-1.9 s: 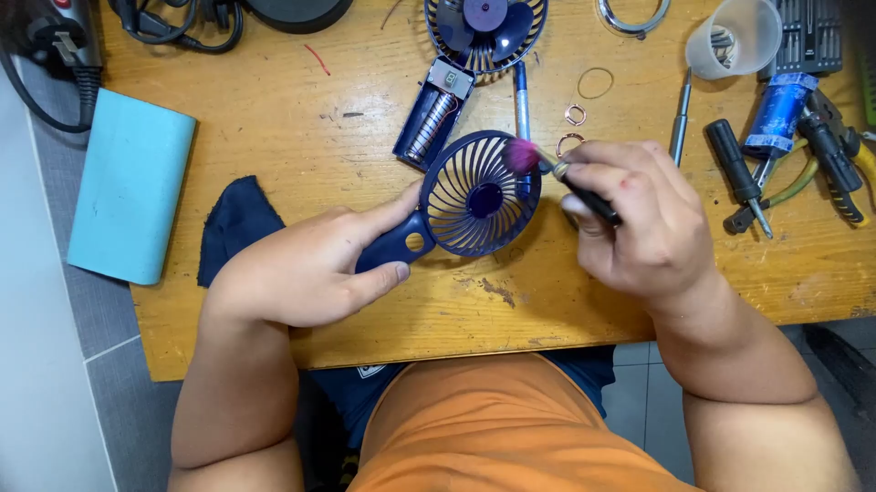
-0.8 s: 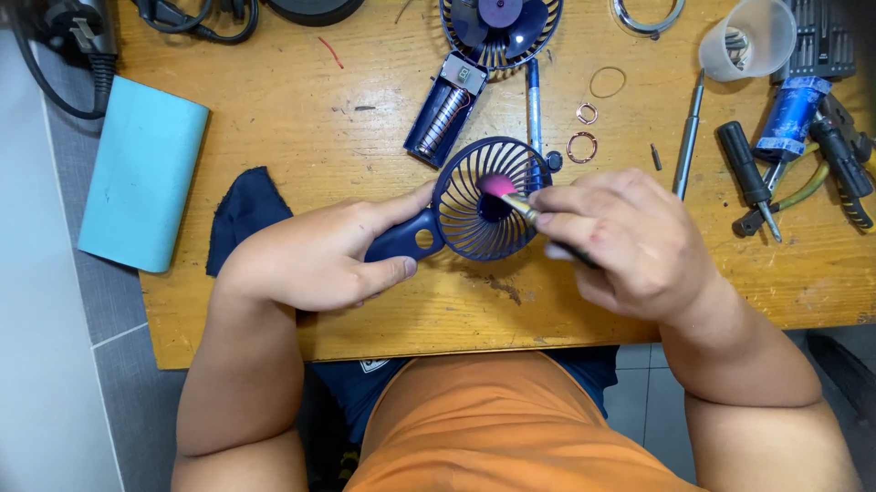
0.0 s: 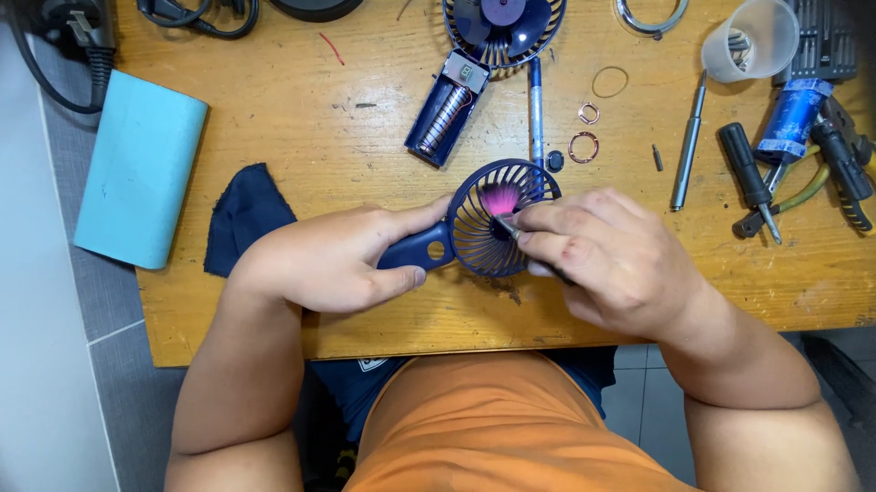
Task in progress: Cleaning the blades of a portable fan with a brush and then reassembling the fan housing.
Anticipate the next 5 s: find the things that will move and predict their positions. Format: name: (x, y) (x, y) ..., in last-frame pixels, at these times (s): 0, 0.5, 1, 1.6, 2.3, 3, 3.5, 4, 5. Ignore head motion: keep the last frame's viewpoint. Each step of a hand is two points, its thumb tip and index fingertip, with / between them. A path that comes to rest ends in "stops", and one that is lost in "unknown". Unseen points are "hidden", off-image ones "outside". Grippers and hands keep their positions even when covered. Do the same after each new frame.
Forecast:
navy fan grille cover with handle: (485, 228) (502, 200) (528, 232) (518, 181) (523, 138) (546, 143) (531, 149) (517, 186) (525, 142)
pink-bristled brush with black handle: (520, 232) (602, 204) (579, 205) (574, 215) (813, 96) (742, 74) (732, 82) (701, 98) (590, 189)
left hand: (419, 274)/(469, 196) (441, 261)/(474, 173) (474, 287)/(509, 200) (468, 251)/(486, 153) (472, 238)/(471, 124) outside unknown
right hand: (540, 257)/(524, 242) (610, 220)/(620, 192) (575, 221)/(586, 195) (572, 234)/(579, 206) (688, 142)/(714, 114) (664, 132)/(684, 108) (635, 146)/(658, 124) (614, 171)/(636, 139) (611, 228)/(602, 183)

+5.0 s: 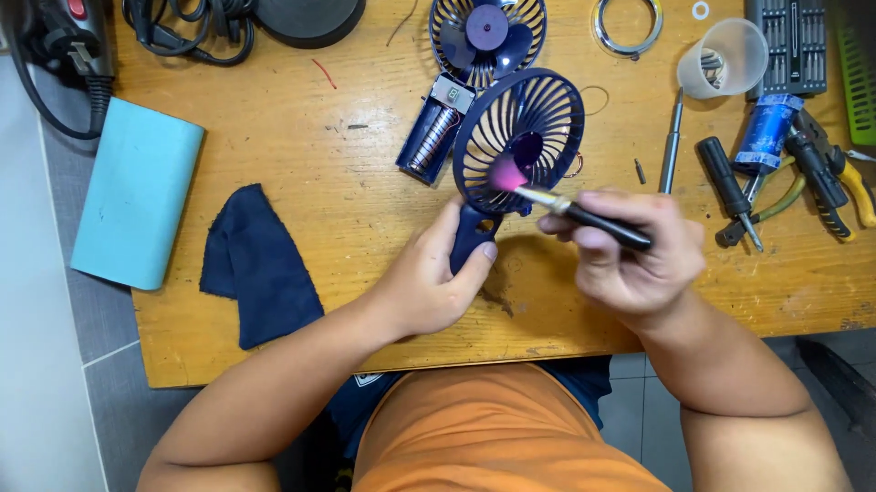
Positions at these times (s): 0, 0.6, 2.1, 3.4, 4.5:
navy fan grille cover with handle: (509, 164) (517, 177) (475, 147) (479, 146) (472, 169)
pink-bristled brush with black handle: (569, 209) (561, 191) (519, 237) (578, 257) (589, 134)
left hand: (483, 248)/(485, 198) (485, 263)/(491, 212) (424, 203)/(472, 171) (494, 245)/(477, 199) (464, 257)/(511, 222)
right hand: (590, 245)/(581, 203) (572, 224)/(564, 187) (533, 269)/(520, 235) (592, 267)/(566, 262) (572, 139)/(583, 132)

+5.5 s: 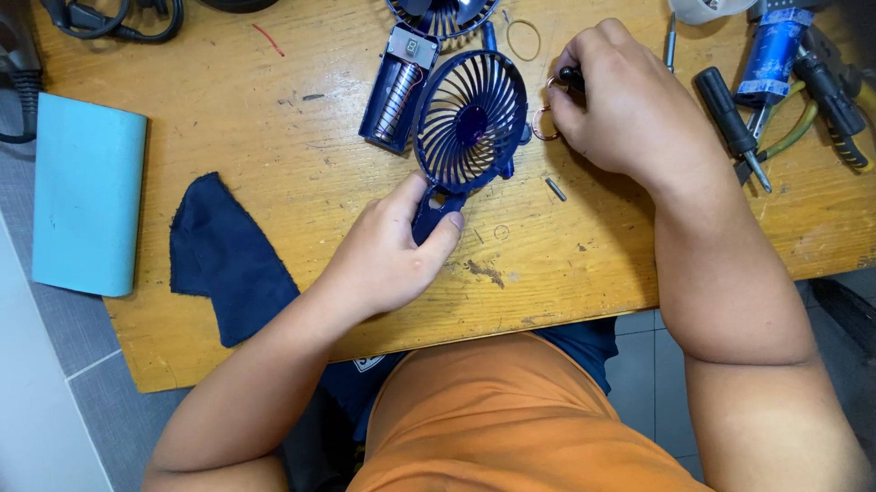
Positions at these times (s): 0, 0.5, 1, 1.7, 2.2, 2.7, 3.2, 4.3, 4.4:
pink-bristled brush with black handle: (571, 78) (611, 74) (553, 238) (594, 223) (543, 239) (567, 222) (560, 246) (486, 264) (500, 265)
small copper-colored ring: (552, 85) (561, 67) (457, 224) (466, 226) (458, 244) (473, 244) (465, 243) hidden hidden
blue and silver marker pen: (497, 98) (518, 93) (502, 97) stops
left hand: (458, 217)/(453, 204) (430, 199)/(394, 217) (472, 252)/(486, 211) (484, 250)/(489, 208) (483, 260)/(489, 220) (487, 264)/(490, 222) (480, 257)/(487, 224) (473, 252)/(451, 243) (476, 253)/(455, 243)
right hand: (552, 92)/(568, 72) (561, 75)/(562, 50) (491, 238)/(483, 229) (637, 234)/(580, 212) (543, 265)/(533, 227) (571, 237)/(560, 204) (559, 237)/(554, 233) (477, 297)/(484, 265) (490, 297)/(504, 270)

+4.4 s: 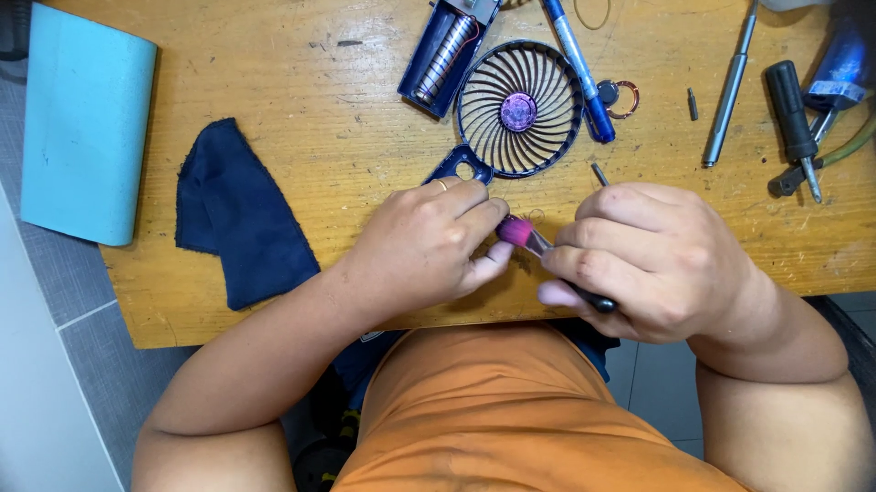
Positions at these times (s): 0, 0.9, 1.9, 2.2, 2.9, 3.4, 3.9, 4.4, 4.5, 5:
navy fan grille cover with handle: (506, 128) (506, 128) (507, 123) (512, 108) (528, 101) (531, 104) (512, 95) stops
pink-bristled brush with black handle: (547, 256) (561, 243) (586, 245) stops
small copper-colored ring: hidden (492, 176) (528, 177) (513, 191) (522, 173) (524, 171) (511, 158) stops
left hand: (509, 238)/(488, 225) (500, 203)/(512, 169) (472, 213)/(442, 169) (504, 215)/(473, 202) (524, 242)/(531, 175) (528, 244)/(532, 169) (520, 239)/(504, 144) (517, 237)/(495, 138) stops
right hand: (538, 290)/(552, 262) (534, 245)/(539, 195) (532, 183)/(524, 154) (516, 199)/(514, 164) (529, 178)/(533, 155) (531, 180)/(523, 162) (511, 206)/(517, 153) (512, 200)/(511, 156) (512, 201)/(513, 159) (520, 202)/(517, 154)

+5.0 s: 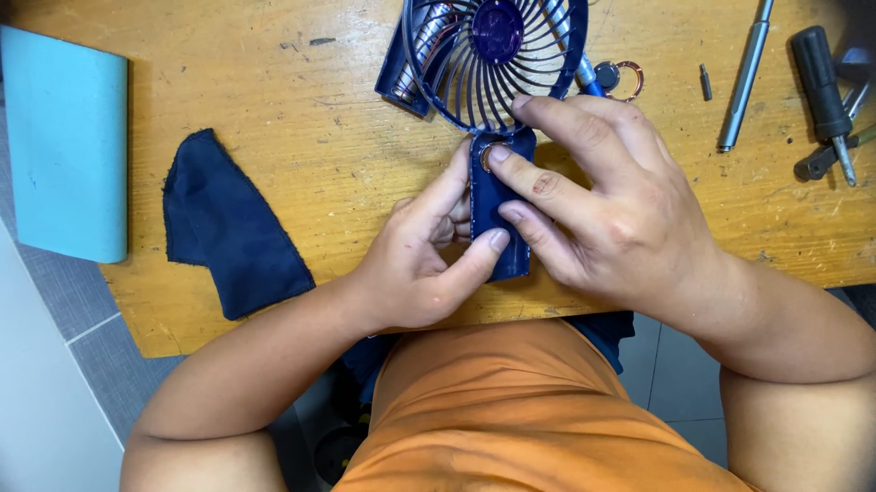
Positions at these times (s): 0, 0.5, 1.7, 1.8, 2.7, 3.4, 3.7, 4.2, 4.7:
navy fan grille cover with handle: (495, 79) (492, 76) (499, 119) (500, 111) stops
pink-bristled brush with black handle: (553, 263) (553, 263) (553, 263) (553, 263) (543, 217) (549, 234) (676, 199) (682, 173) (556, 254)
small dark round button cap: (605, 77) (605, 77) (619, 72) (623, 74) (498, 184) (493, 199) (501, 193) (502, 199) (495, 204)
left hand: (500, 239)/(479, 137) (497, 238)/(475, 133) (468, 174)/(442, 121) (467, 170)/(448, 119) (506, 211)/(508, 164) (499, 212)/(508, 173) (501, 215)/(501, 180) (508, 219)/(500, 186) (509, 226)/(506, 198)
right hand: (502, 201)/(497, 149) (498, 213)/(492, 142) (625, 77)/(626, 54) (632, 77)/(638, 61) (558, 248)/(570, 221) (536, 250)/(543, 223) (627, 196)/(681, 162) (635, 168)/(697, 130) (567, 247)/(552, 240)

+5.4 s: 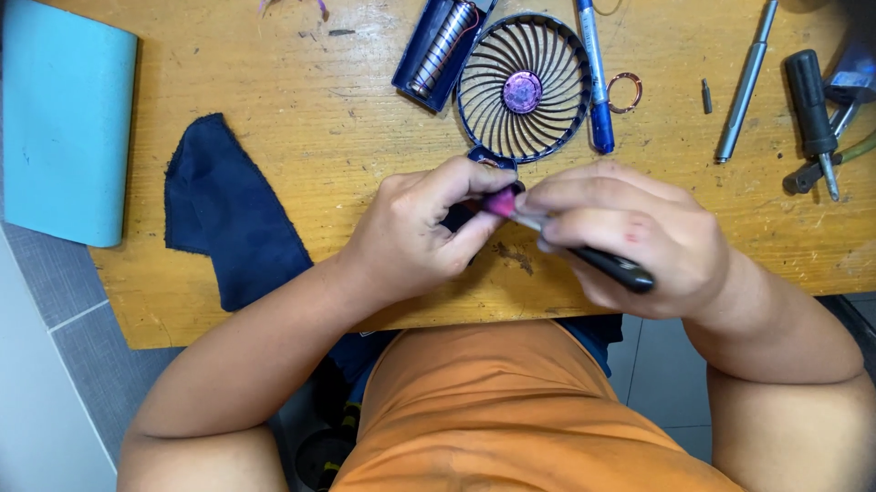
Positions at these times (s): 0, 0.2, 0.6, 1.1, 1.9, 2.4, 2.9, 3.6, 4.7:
pink-bristled brush with black handle: (567, 241) (601, 190) (616, 209) (621, 160) (613, 225) (592, 208) (590, 202) (610, 165) hidden
small dark round button cap: (498, 202) (507, 192) (512, 207) (509, 202) (493, 205) (497, 181) (494, 179) (505, 170) (512, 190)
left hand: (494, 211)/(506, 181) (507, 210)/(512, 174) (514, 226)/(512, 194) (510, 221)/(514, 178) (492, 201)/(506, 178) (499, 189)/(513, 184) (499, 185)/(518, 173) (484, 180)/(498, 171) (493, 189)/(503, 183)
right hand: (549, 252)/(546, 230) (574, 202)/(583, 173) (570, 218)/(593, 192) (592, 181)/(613, 148) (579, 243)/(601, 212) (559, 216)/(598, 188) (561, 205)/(596, 181) (570, 168)/(595, 154) (531, 202)/(526, 175)

